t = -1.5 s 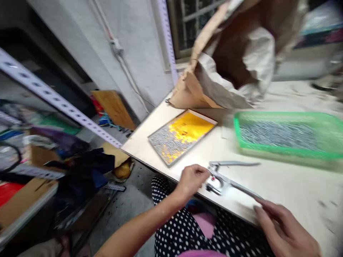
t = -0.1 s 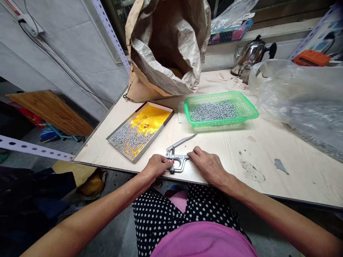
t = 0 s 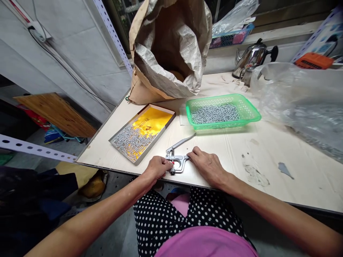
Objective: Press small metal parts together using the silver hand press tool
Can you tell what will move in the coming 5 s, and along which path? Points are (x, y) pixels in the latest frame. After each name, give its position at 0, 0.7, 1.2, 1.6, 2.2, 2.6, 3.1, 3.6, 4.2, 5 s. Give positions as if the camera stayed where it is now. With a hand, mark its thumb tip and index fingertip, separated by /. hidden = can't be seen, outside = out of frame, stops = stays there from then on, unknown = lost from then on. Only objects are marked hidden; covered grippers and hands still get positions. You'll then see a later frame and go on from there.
silver hand press tool: (181, 159) (182, 160) (174, 157) (181, 163) (181, 164) (182, 165) (183, 165) (185, 166) (189, 162) (179, 158)
left hand: (174, 164)/(171, 169) (170, 170)/(172, 170) (172, 174)/(172, 171) (171, 177)/(172, 177) (176, 172)/(172, 179) (176, 172)/(174, 178) (177, 172)/(173, 177) (177, 172)/(173, 179) (193, 166)/(191, 149) (175, 156)/(172, 149)
right hand: (195, 159)/(191, 159) (193, 163)/(183, 159) unknown

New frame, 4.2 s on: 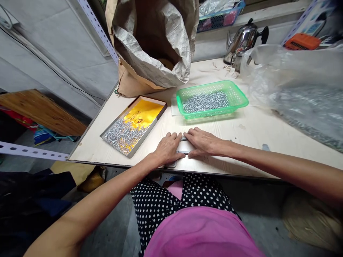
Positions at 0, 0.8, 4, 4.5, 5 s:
silver hand press tool: (181, 151) (171, 147) (168, 144) stops
left hand: (184, 154)/(182, 138) (165, 146)/(163, 140) unknown
right hand: (189, 155)/(185, 139) (183, 150)/(178, 137) unknown

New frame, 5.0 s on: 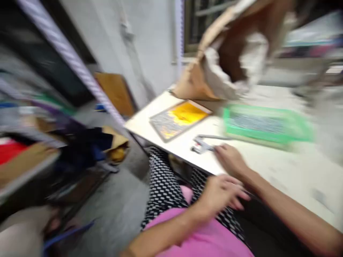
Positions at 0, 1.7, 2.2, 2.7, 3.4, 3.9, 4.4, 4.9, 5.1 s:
silver hand press tool: (205, 146) hidden hidden (208, 154) (205, 152) (203, 153) stops

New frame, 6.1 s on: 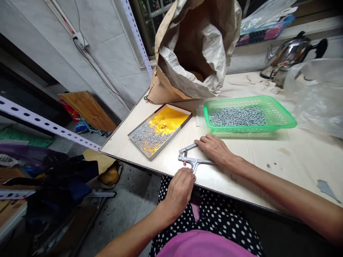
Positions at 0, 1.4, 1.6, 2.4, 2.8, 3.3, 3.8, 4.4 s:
silver hand press tool: (193, 161) (181, 160) (190, 169) (193, 164) stops
left hand: (192, 180)/(197, 180) (181, 169)/(179, 164) (179, 169)/(181, 168) (184, 169)/(183, 173) (186, 169)/(183, 173) (185, 170)/(181, 174) (183, 170)/(181, 175) (183, 173)/(182, 177)

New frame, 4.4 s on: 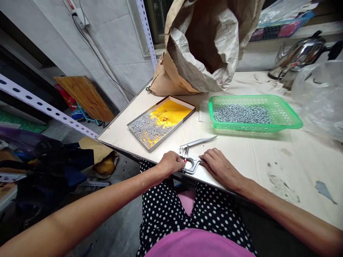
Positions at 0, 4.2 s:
silver hand press tool: (194, 158) (197, 150)
left hand: (183, 165)/(183, 169) (199, 151)/(195, 145)
right hand: (201, 162)/(200, 161) (204, 161)/(199, 145)

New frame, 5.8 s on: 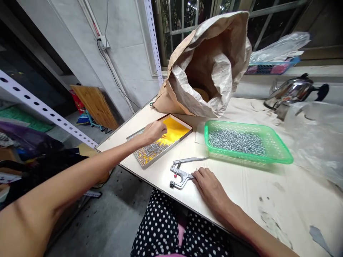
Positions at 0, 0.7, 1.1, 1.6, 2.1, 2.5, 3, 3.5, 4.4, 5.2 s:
silver hand press tool: (185, 176) (184, 174) (184, 174) (185, 174) (185, 174) (185, 176) (187, 180) (189, 184) (196, 186) (198, 174)
small metal pin: hidden hidden (173, 155) (176, 174) (174, 176) (175, 182) (176, 187) (178, 187) hidden hidden
left hand: (166, 131)/(167, 134) (164, 144)/(164, 146) (172, 156)/(173, 158) (177, 173)/(175, 178) (176, 175)/(173, 180) (178, 183)/(172, 186) (178, 186)/(173, 190) (180, 188)/(176, 191) (193, 189)/(201, 171) (197, 181)/(197, 172)
right hand: (195, 178)/(193, 179) (193, 178)/(193, 179) (193, 177)/(193, 178) (194, 177)/(194, 178) (194, 177)/(195, 178) (194, 178)/(194, 179) (199, 162)/(194, 159) (198, 195)/(198, 166) (201, 199)/(202, 176) (202, 181)/(204, 173)

